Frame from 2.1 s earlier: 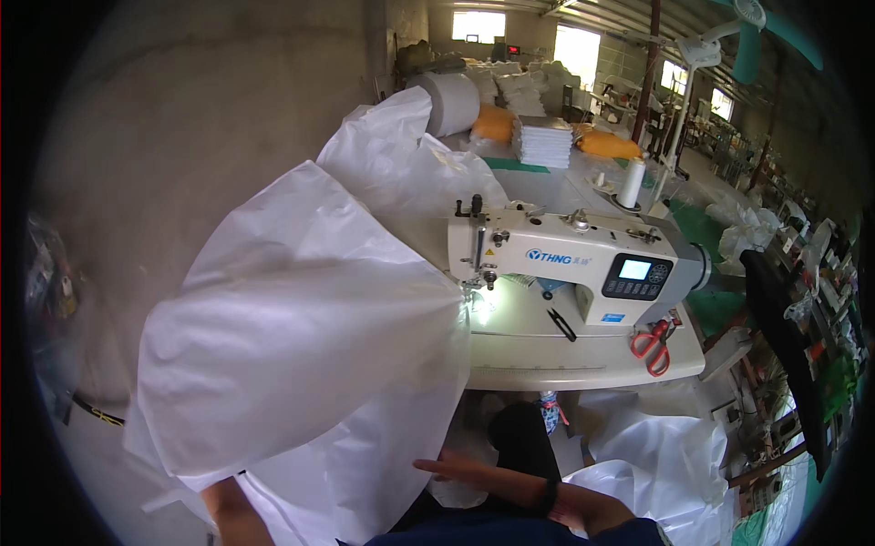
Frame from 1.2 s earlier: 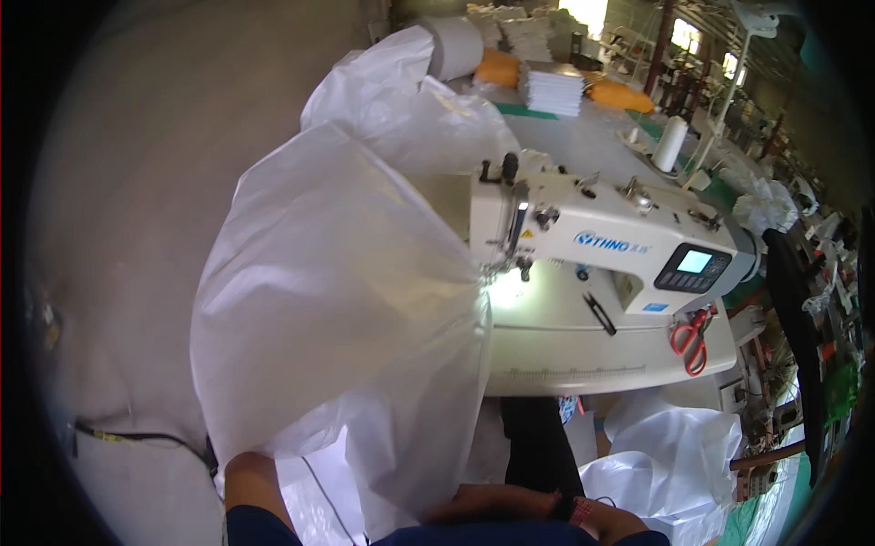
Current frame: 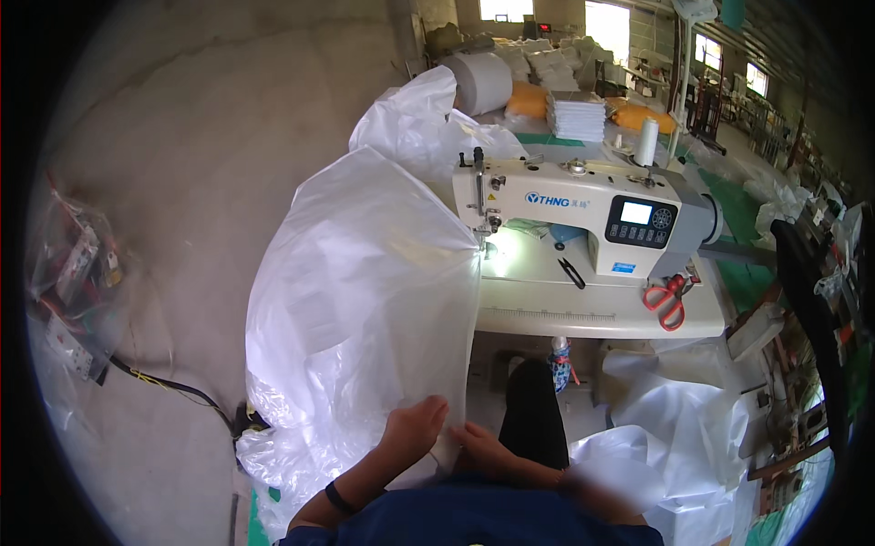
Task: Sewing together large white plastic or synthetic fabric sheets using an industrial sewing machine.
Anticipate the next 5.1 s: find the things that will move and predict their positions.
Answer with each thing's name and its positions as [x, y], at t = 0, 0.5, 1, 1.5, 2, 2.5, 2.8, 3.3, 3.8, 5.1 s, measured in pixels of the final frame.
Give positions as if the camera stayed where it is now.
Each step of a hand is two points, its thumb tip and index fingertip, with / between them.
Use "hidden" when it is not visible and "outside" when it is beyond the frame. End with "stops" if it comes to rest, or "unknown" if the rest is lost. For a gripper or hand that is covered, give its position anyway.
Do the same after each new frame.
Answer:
large white plastic fabric sheet: [369, 307] [368, 299] [374, 302] [380, 295] [369, 290] [370, 292] [371, 293] [368, 289] [370, 286] [357, 289]
left hand: [447, 412]/[440, 412] [448, 428]/[446, 429] [325, 324]/[323, 298] [326, 410]/[333, 405] [448, 440]/[449, 428] [465, 384]/[449, 376] [460, 385]/[448, 378] [470, 390]/[463, 388] [479, 396]/[474, 392] [471, 274]/[482, 262]
right hand: [450, 430]/[441, 436] [456, 404]/[449, 408] [462, 403]/[455, 413] [453, 406]/[447, 418] [450, 409]/[442, 417] [451, 410]/[443, 417] [453, 410]/[448, 417] [454, 428]/[457, 426] [492, 274]/[500, 274] [490, 268]/[496, 270]

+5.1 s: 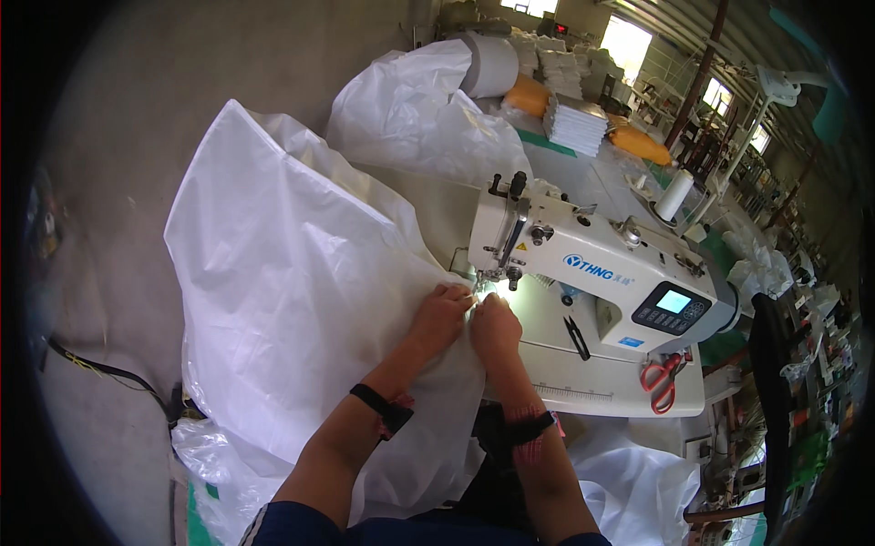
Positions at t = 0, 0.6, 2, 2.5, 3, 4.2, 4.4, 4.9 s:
large white plastic fabric sheet: [314, 307] [314, 309] [327, 315] [322, 324] [328, 328] [326, 330] [326, 318] [327, 321]
left hand: [459, 311]/[474, 299] [464, 312]/[476, 300] [430, 412]/[417, 404] [410, 482]/[406, 482] [431, 502]/[422, 491] [417, 488]/[405, 486] [410, 490]/[401, 488] [430, 486]/[423, 480]
right hand: [482, 307]/[487, 310] [481, 320]/[489, 311] [450, 435]/[436, 435] [391, 432]/[380, 416] [452, 386]/[457, 380] [403, 435]/[400, 424] [402, 437]/[398, 425] [456, 369]/[473, 345]

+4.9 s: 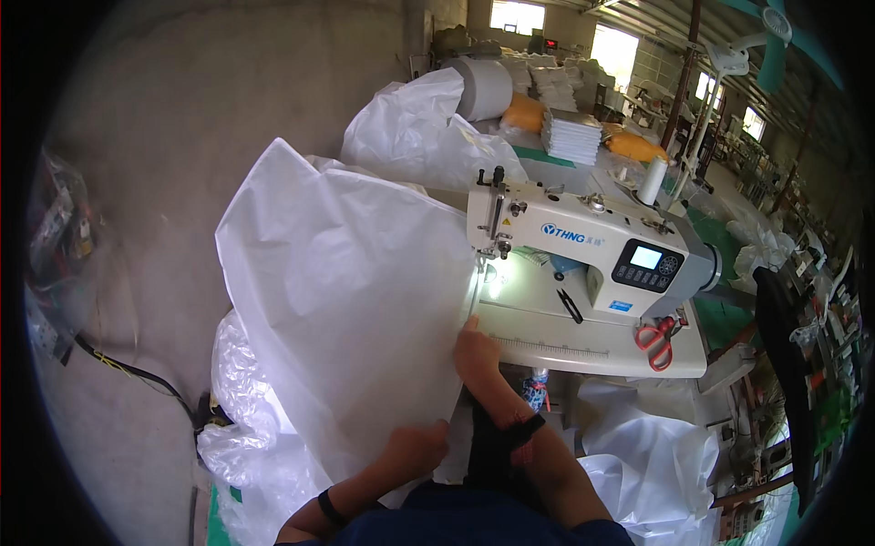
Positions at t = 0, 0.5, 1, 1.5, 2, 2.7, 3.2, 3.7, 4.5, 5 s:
large white plastic fabric sheet: [353, 300] [354, 285] [360, 271] [370, 277] [362, 266] [392, 206] [396, 235] [361, 290] [366, 298] [370, 288]
left hand: [445, 443]/[439, 438] [447, 396]/[442, 392] [369, 318]/[355, 296] [387, 274]/[374, 256] [365, 322]/[357, 306] [373, 227]/[387, 233] [343, 268]/[362, 263] [343, 301]/[337, 293] [390, 253]/[398, 248] [422, 227]/[432, 221]
right hand: [465, 341]/[478, 321] [466, 351]/[477, 329] [471, 308]/[475, 306] [478, 304]/[483, 305] [423, 390]/[422, 378] [348, 290]/[352, 294] [362, 411]/[366, 401] [384, 425]/[372, 426] [449, 354]/[437, 350] [449, 283]/[448, 284]

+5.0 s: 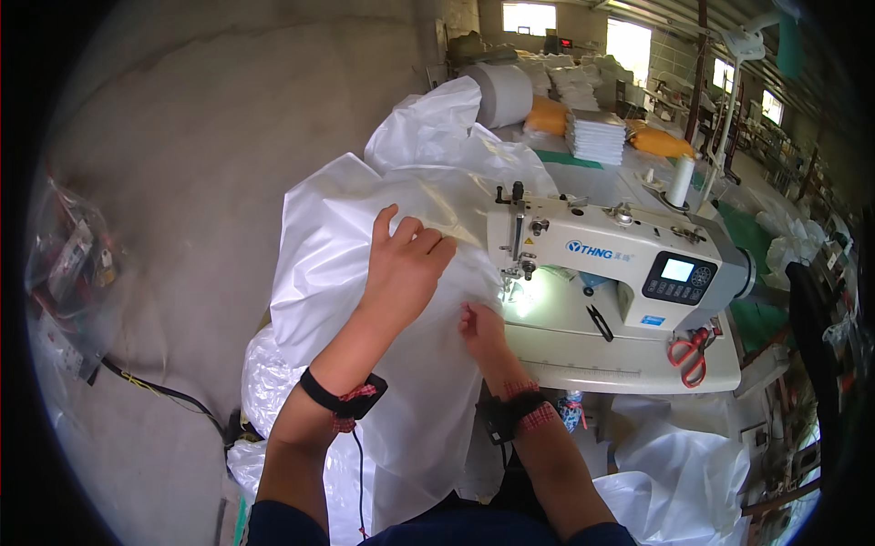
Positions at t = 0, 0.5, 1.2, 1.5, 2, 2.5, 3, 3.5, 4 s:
large white plastic fabric sheet: [390, 314] [397, 315] [391, 301] [394, 305] [394, 319] [397, 322] [396, 314] [400, 317] [397, 336]
left hand: [436, 255]/[445, 248] [411, 288]/[421, 275] [483, 325]/[495, 316] [486, 362]/[496, 352] [460, 458]/[455, 457] [474, 410]/[469, 405] [499, 389]/[494, 387] [482, 318]/[507, 277] [382, 313]/[389, 298]
right hand: [472, 302]/[472, 304] [487, 445]/[488, 452] [477, 385]/[468, 385] [478, 408]/[472, 411] [483, 427]/[474, 434] [490, 404]/[483, 410] [502, 389]/[490, 393] [485, 377]/[482, 378] [494, 404]/[484, 402]

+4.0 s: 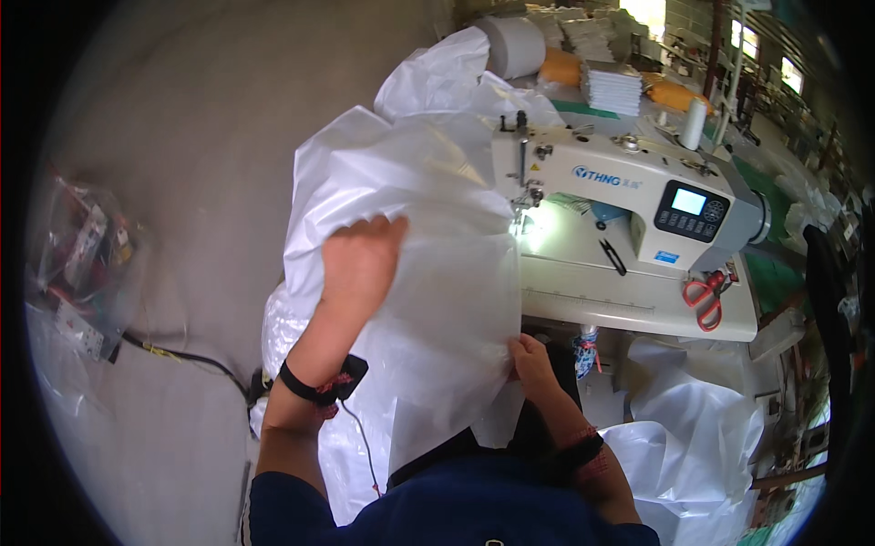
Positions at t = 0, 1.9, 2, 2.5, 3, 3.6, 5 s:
large white plastic fabric sheet: [410, 266] [391, 274] [400, 270] [405, 257] [417, 248] [406, 255] [397, 257]
left hand: [392, 238]/[399, 223] [374, 332]/[365, 342] [390, 381]/[381, 379] [439, 302]/[441, 272] [412, 275]/[412, 273] [484, 387]/[476, 381] [493, 390]/[487, 394]
right hand: [510, 341]/[500, 340] [492, 313]/[473, 311] [496, 322]/[480, 320] [501, 340]/[495, 354] [522, 306]/[521, 312] [482, 376]/[476, 377] [520, 263]/[528, 266]

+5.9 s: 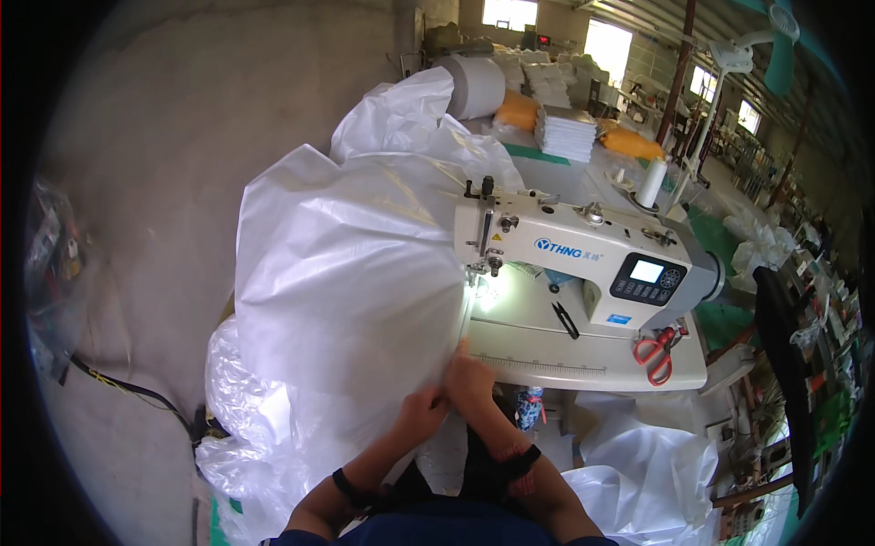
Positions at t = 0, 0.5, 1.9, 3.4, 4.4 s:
left hand: [450, 399]/[447, 395] [382, 352]/[372, 330] [346, 295]/[334, 288] [463, 407]/[455, 409] [392, 323]/[379, 298]
right hand: [455, 362]/[467, 341] [459, 339]/[467, 329] [442, 438]/[426, 429] [478, 350]/[486, 346] [465, 321]/[470, 314]

